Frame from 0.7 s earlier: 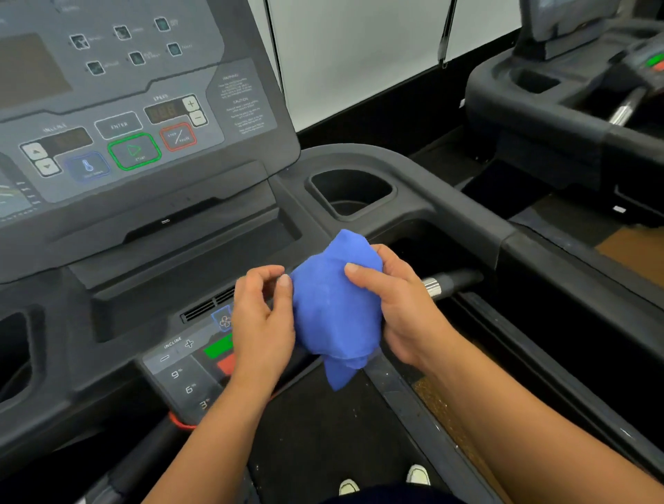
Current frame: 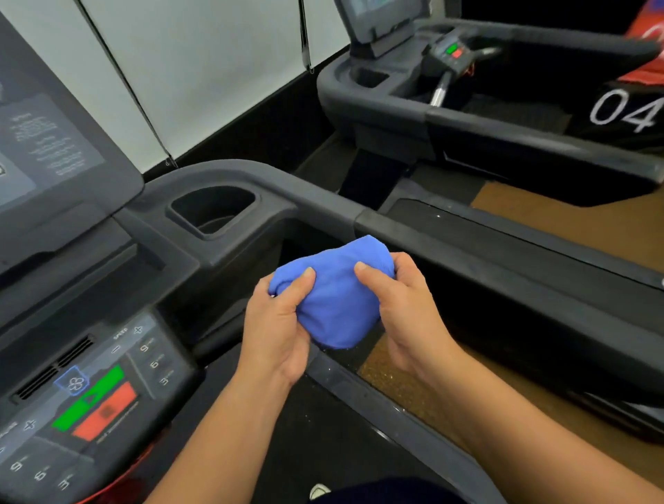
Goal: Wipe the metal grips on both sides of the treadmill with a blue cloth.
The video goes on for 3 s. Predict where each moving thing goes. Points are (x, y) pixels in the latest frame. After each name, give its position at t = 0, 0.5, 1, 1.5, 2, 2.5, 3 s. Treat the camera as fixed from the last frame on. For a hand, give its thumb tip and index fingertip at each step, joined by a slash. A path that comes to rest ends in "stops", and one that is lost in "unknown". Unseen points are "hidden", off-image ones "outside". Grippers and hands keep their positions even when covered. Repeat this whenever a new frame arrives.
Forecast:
blue cloth: (334, 291) (536, 318) outside outside (653, 352) hidden hidden
left hand: (311, 273)/(306, 269) (479, 293)/(470, 283) (614, 329)/(593, 295) (593, 345)/(576, 295) (403, 338)/(370, 295) (90, 387)/(20, 354) outside
right hand: (356, 267)/(362, 266) (533, 303)/(540, 291) outside (612, 325)/(614, 324) (402, 327)/(400, 304) (110, 412)/(87, 355) outside

